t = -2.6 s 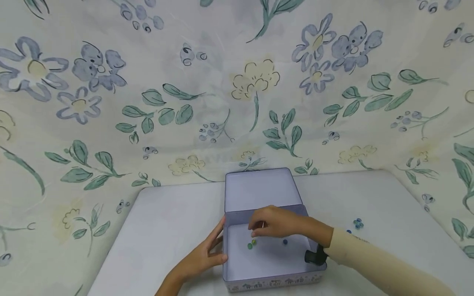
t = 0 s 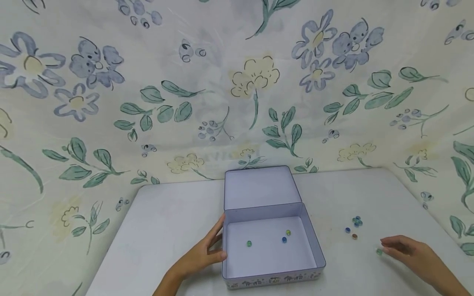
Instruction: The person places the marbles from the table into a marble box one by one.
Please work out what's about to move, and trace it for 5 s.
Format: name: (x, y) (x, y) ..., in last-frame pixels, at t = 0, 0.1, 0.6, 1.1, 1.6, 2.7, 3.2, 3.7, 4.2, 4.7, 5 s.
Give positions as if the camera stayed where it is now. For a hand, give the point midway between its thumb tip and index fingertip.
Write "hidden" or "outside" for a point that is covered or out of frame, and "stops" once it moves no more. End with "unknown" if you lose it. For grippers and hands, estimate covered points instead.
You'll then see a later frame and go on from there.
pale green glass marble: (379, 252) (379, 252) (378, 252) (377, 252) (377, 252) (378, 247) (375, 239) (356, 226) (331, 218) (309, 216) (297, 213)
right hand: (365, 243) (365, 246) (362, 251) (364, 253) (363, 251) (364, 245) (357, 235) (340, 225) (315, 215) (293, 213) (282, 212)

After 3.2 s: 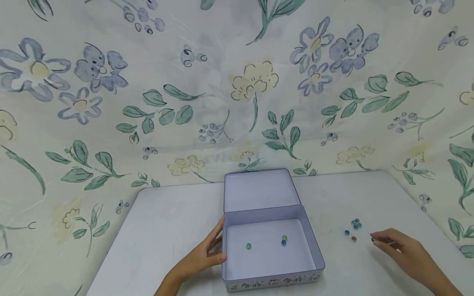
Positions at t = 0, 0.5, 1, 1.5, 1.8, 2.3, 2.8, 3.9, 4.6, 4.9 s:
pale green glass marble: (373, 239) (354, 226) (329, 217) (307, 215) (295, 213) (273, 212) (249, 220) (238, 235) (241, 240) (242, 241)
right hand: (357, 237) (339, 226) (314, 216) (293, 214) (281, 213) (260, 214) (237, 222) (226, 235) (230, 240) (231, 241)

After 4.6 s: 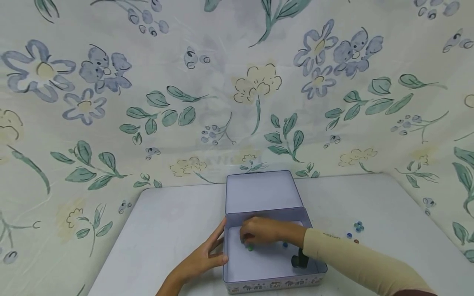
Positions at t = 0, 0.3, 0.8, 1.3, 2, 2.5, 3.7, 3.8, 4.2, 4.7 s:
pale green glass marble: (243, 242) (244, 243) (244, 243) (256, 246) (282, 251) stops
right hand: (232, 242) (232, 243) (232, 244) (230, 242) (248, 216) (292, 199) (330, 224) (331, 227) (338, 235) (343, 242)

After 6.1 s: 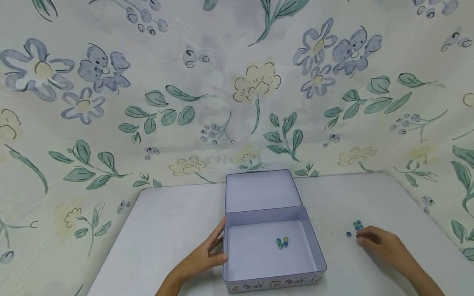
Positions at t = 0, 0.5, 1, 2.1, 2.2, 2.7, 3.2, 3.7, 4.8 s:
red-brown glass marble: (358, 236) (353, 226) (334, 212) (274, 210) (270, 210) (251, 217) (243, 232) (240, 242) (243, 245)
right hand: (342, 236) (337, 225) (319, 211) (261, 208) (257, 209) (239, 217) (232, 233) (229, 240) (232, 244)

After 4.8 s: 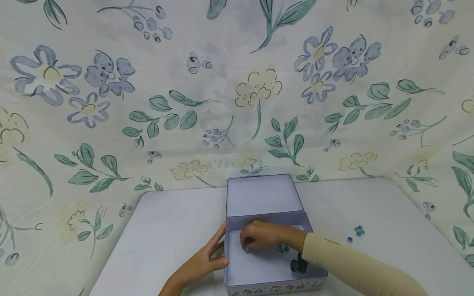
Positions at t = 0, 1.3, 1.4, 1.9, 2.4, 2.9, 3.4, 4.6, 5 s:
red-brown glass marble: (244, 248) (287, 254) stops
right hand: (233, 247) (231, 240) (232, 239) (251, 230) (301, 209) (329, 213) (335, 230) (334, 240) (333, 240)

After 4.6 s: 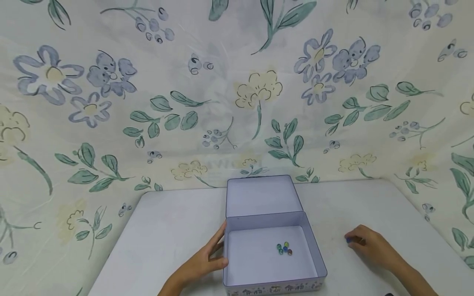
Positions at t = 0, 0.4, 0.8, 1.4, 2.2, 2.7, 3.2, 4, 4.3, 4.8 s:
blue glass marble: (349, 240) (349, 239) (348, 239) (339, 231) (304, 219) (285, 217) (262, 223) (248, 237) (248, 243) (246, 246)
right hand: (333, 240) (333, 241) (333, 240) (322, 230) (290, 219) (271, 219) (248, 226) (236, 239) (235, 244) (234, 247)

